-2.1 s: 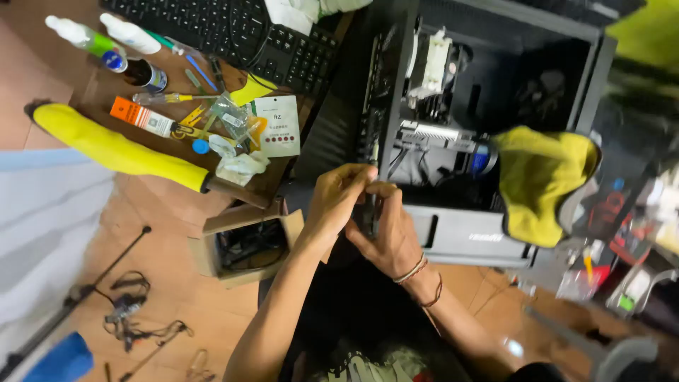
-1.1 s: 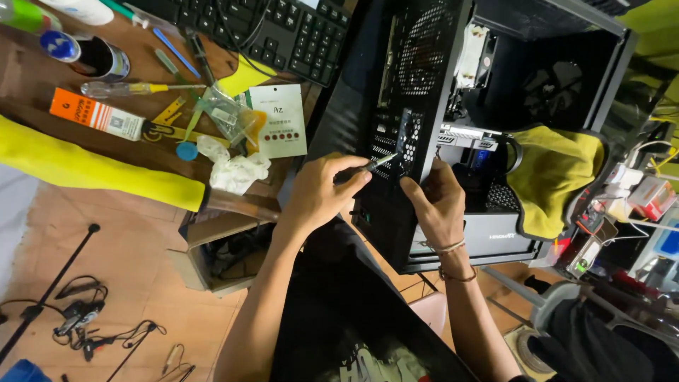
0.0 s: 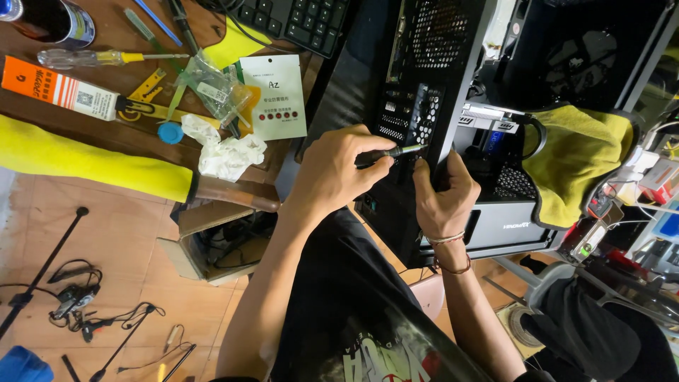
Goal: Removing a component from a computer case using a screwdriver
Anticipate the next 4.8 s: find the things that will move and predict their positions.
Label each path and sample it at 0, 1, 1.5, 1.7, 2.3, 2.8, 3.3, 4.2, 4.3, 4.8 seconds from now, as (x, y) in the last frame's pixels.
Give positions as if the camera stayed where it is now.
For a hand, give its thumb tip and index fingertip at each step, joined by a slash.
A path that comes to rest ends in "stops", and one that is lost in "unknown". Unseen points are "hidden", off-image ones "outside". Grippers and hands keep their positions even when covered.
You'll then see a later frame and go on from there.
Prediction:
dark-handled screwdriver with silver tip: (386, 154) (391, 145) (395, 145) (394, 143) (394, 145) (396, 149) (388, 154) (388, 173) stops
left hand: (391, 157)/(398, 145) (373, 154)/(391, 147) (390, 151)/(405, 142) (386, 155)/(399, 139) (388, 149)/(364, 157) (384, 158)/(389, 145) (373, 163)/(380, 152) (376, 179)/(383, 167) (376, 180)/(386, 168) (373, 182)/(381, 173)
right hand: (420, 163)/(424, 171) (419, 164)/(429, 169) (421, 163)/(431, 162) (421, 163)/(430, 160) (421, 163)/(431, 160) (422, 164)/(430, 162) (423, 161)/(446, 144) (438, 172)/(440, 162) (441, 173)/(441, 164) (445, 179)/(442, 175)

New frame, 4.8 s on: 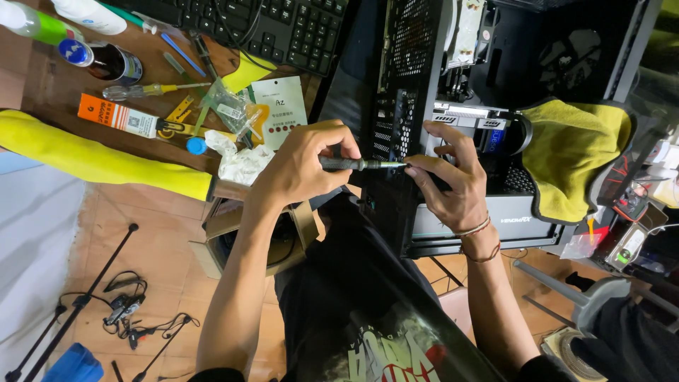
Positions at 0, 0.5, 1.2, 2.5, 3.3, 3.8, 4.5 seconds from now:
dark-handled screwdriver with silver tip: (360, 164) (361, 165) (363, 162) (353, 139) (349, 142) (354, 141) (359, 139)
left hand: (347, 170)/(351, 161) (348, 169)/(353, 160) (350, 167)/(354, 157) (341, 148)/(343, 135) (338, 149)/(339, 140) (342, 149)/(344, 138) (348, 147)/(349, 135)
right hand: (410, 165)/(407, 162) (416, 164)/(408, 160) (415, 165)/(408, 154) (407, 156)/(413, 163) (395, 156)/(413, 157) (403, 153)/(413, 168) (403, 153)/(411, 168)

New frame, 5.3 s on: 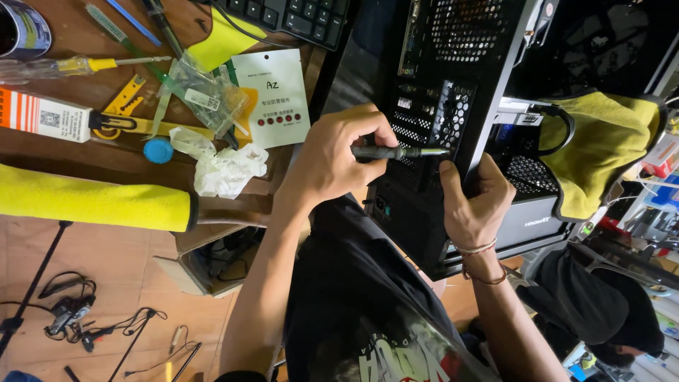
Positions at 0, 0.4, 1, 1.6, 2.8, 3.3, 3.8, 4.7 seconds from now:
dark-handled screwdriver with silver tip: (397, 153) (397, 156) (398, 154) (398, 155) (409, 160) (426, 161) (395, 162) (386, 158)
left hand: (382, 160)/(388, 148) (383, 163)/(389, 152) (382, 164)/(390, 151) (382, 164)/(390, 151) (386, 164)/(406, 156) (397, 148)/(416, 147) (368, 160)/(382, 160) (363, 164)/(372, 156)
right hand: (445, 163)/(453, 181) (443, 159)/(447, 184) (440, 159)/(448, 182) (447, 160)/(464, 161) (447, 162)/(462, 165) (445, 158)/(467, 169) (441, 153)/(455, 172) (442, 156)/(450, 157)

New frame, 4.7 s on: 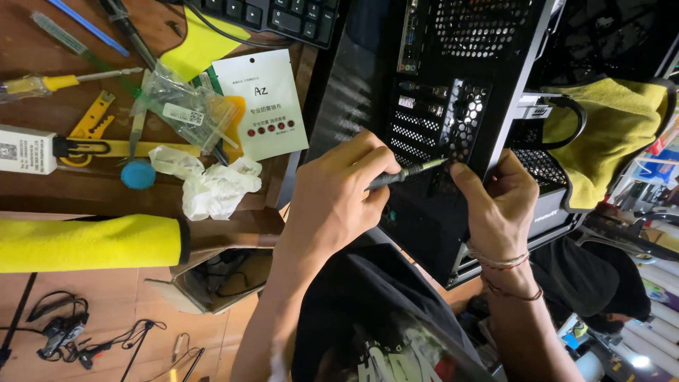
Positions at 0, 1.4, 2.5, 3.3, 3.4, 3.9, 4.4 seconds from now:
dark-handled screwdriver with silver tip: (400, 176) (420, 173) (435, 170) (434, 169) (440, 172) (456, 174) (446, 168)
left hand: (373, 182)/(386, 177) (389, 174)/(407, 173) (405, 166)/(427, 170) (440, 171)/(409, 182) (445, 175)/(417, 183) (423, 173)/(430, 188) (430, 162)/(430, 171)
right hand: (457, 166)/(465, 166) (452, 164)/(474, 158) (454, 161)/(479, 163) stops

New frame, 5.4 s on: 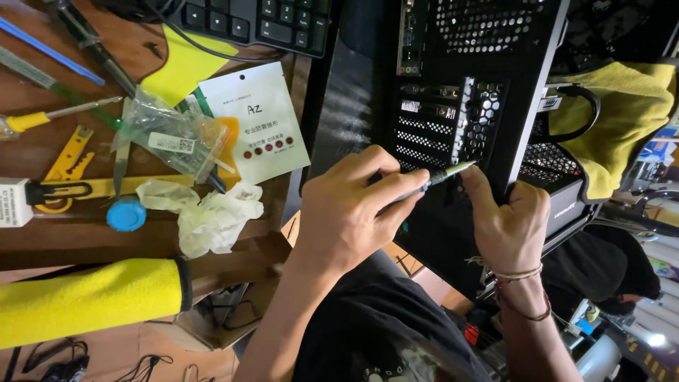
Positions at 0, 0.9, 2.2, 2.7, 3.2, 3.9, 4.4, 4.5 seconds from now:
dark-handled screwdriver with silver tip: (426, 181) (455, 180) (505, 174) (498, 175) (491, 176) (490, 171) (441, 160) (419, 141)
left hand: (420, 182)/(425, 175) (448, 177)/(448, 175) (464, 181)/(461, 230) (466, 187)/(474, 238) (451, 182)/(456, 224) (451, 174)/(454, 209) (448, 178)/(431, 148) (421, 159)/(412, 150)
right hand: (467, 168)/(506, 225) (469, 169)/(505, 221) (479, 192)/(516, 217) (476, 177)/(496, 177) (473, 168)/(497, 204) (476, 170)/(502, 209) (465, 162)/(475, 187) (464, 162)/(476, 188)

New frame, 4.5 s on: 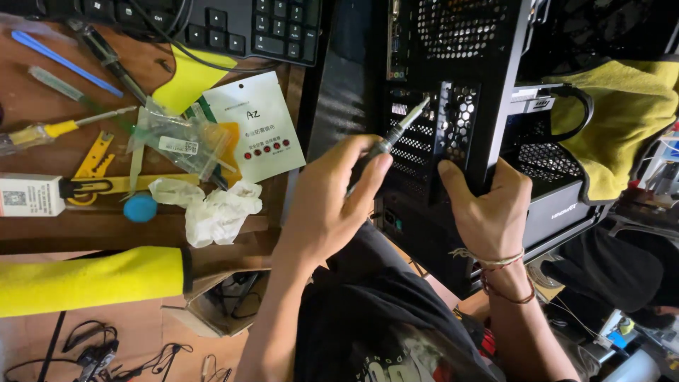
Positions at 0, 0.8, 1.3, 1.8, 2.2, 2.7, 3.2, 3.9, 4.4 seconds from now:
dark-handled screwdriver with silver tip: (386, 143) (411, 148) (403, 148) (391, 148) (382, 149) (373, 148) stops
black perforated expansion slot cover plate: (454, 135) (452, 138) (447, 138) (440, 139) (427, 141) stops
left hand: (385, 160)/(384, 152) (445, 182)/(413, 175) (431, 175)/(416, 171) (418, 169)/(407, 167) (410, 174)/(397, 173) (412, 174)/(395, 171) (412, 177)/(392, 171) stops
right hand: (444, 163)/(457, 188) (462, 183)/(461, 172) (433, 184)/(454, 162) (443, 185)/(453, 161) (445, 187)/(451, 161) (478, 180)/(454, 160) (506, 180)/(460, 167) stops

